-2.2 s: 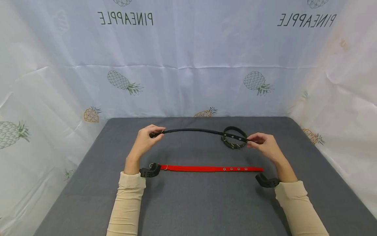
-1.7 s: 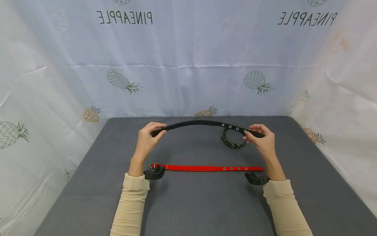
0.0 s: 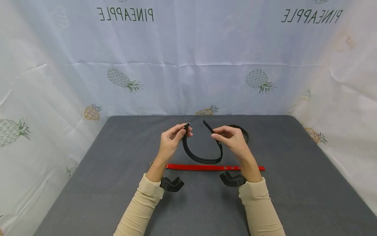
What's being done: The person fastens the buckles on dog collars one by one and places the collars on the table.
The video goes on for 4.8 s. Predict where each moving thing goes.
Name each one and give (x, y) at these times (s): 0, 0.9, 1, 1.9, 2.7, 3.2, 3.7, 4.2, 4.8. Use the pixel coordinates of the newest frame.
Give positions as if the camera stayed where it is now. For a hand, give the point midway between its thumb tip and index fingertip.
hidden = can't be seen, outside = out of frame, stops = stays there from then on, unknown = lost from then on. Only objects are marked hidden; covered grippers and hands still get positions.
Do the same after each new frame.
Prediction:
left hand: (187, 130) (194, 136) (195, 136) (200, 143) (201, 140) (200, 141) (202, 141) (198, 137) (196, 133)
right hand: (212, 135) (212, 138) (212, 139) (207, 144) (208, 139) (204, 139) (203, 140) (204, 139) (209, 137)

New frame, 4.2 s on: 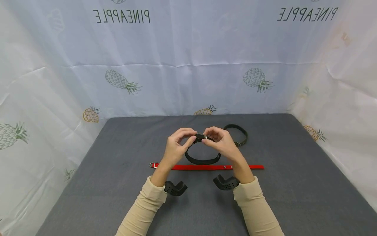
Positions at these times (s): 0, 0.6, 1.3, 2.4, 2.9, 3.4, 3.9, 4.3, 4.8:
left hand: (196, 137) (194, 133) (197, 135) (199, 141) (199, 142) (199, 143) (200, 144) (198, 147) (201, 143)
right hand: (202, 139) (207, 136) (202, 139) (204, 137) (202, 138) (201, 141) (201, 142) (203, 146) (204, 139)

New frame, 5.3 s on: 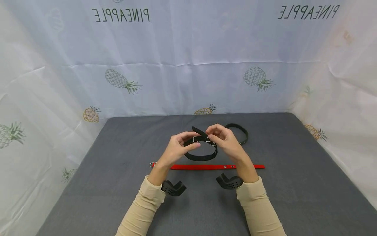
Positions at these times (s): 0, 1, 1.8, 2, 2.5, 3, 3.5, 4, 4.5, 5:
black dog collar: (201, 158) (200, 157) (197, 154) (196, 154) (193, 146) (195, 154) (196, 155) (198, 150) (195, 140) (177, 130)
left hand: (200, 141) (203, 143) (199, 143) (198, 144) (199, 144) (197, 143) (197, 143) (201, 147) (197, 147) (181, 140)
right hand: (207, 135) (205, 137) (205, 140) (204, 141) (203, 142) (204, 139) (204, 141) (205, 145) (208, 138) (218, 135)

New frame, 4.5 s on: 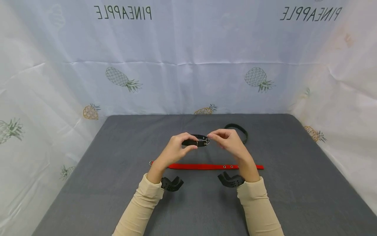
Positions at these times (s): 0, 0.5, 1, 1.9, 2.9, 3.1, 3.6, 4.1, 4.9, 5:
black dog collar: (196, 140) (178, 129) (162, 131) (159, 133) stops
red dog collar: (206, 167) (206, 167) (206, 167) (206, 167) (206, 167) (206, 167) (206, 167) (205, 167) (205, 154) (206, 153)
left hand: (198, 147) (182, 140) (166, 140) (162, 142) (166, 149) (166, 155) (161, 164) (160, 168) (160, 150) (160, 148)
right hand: (208, 138) (219, 135) (220, 138) (220, 137) (224, 140) (234, 150) (254, 168) (254, 170) (257, 159) (258, 156)

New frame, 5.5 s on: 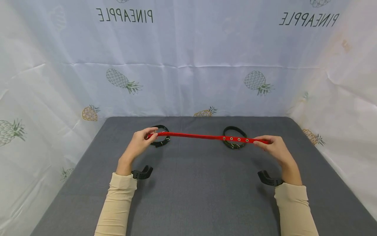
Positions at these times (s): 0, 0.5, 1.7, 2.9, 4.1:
red dog collar: (204, 136) (204, 133) (201, 164) stops
left hand: (156, 133) (163, 131) (192, 138) (196, 140) (199, 140)
right hand: (256, 142) (250, 133) (209, 141) (205, 144) (204, 147)

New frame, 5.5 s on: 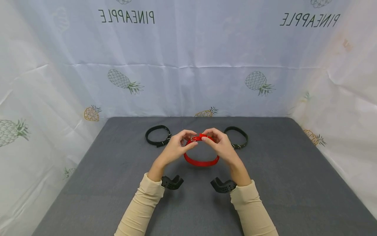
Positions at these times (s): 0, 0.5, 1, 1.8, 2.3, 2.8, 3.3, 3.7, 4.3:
left hand: (197, 141) (197, 139) (200, 141) (199, 140) (200, 140) (199, 141) (193, 137) (186, 131) (185, 129)

